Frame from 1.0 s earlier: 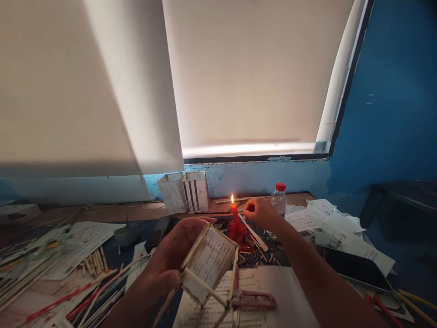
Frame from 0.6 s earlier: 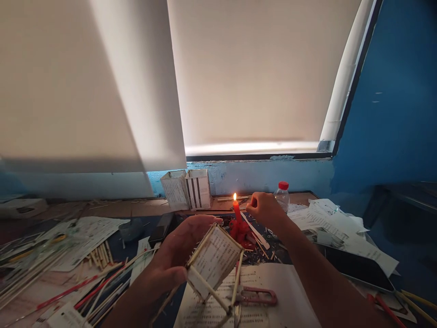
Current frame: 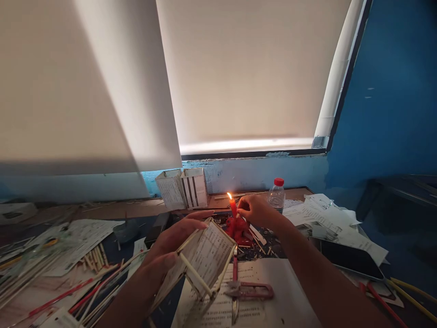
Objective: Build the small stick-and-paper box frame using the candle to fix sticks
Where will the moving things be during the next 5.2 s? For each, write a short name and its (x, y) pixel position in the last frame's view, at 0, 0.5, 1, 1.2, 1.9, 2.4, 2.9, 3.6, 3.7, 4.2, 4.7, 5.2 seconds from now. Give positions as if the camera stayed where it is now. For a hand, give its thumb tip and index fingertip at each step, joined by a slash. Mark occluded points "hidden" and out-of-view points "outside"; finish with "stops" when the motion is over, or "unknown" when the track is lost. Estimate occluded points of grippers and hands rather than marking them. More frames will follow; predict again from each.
stick-and-paper box frame: (203, 262) (214, 264) stops
short white glue stick: (236, 210) (234, 200) (227, 210) (226, 211) (220, 225) (220, 222) (219, 218) (218, 222) (218, 222) (217, 225) (213, 246) (216, 228)
left hand: (175, 257)/(206, 230) (186, 277)/(206, 235) (197, 278)/(205, 216) (194, 281)/(203, 216) (202, 297)/(206, 220) (204, 297)/(207, 221) (204, 296)/(205, 222) (204, 296)/(206, 221) (204, 296)/(205, 222) (206, 293)/(206, 221) (207, 289)/(206, 221) (207, 294)/(207, 222)
right hand: (243, 214)/(243, 217) (238, 195)/(238, 200) (232, 210)/(233, 209) (232, 210)/(232, 210) (226, 220)/(224, 222) (224, 218)/(222, 221) (222, 218)/(222, 220) (221, 222)/(222, 223) (220, 223)/(222, 224) (219, 231)/(219, 231) (216, 252)/(214, 252) (216, 233)/(220, 235)

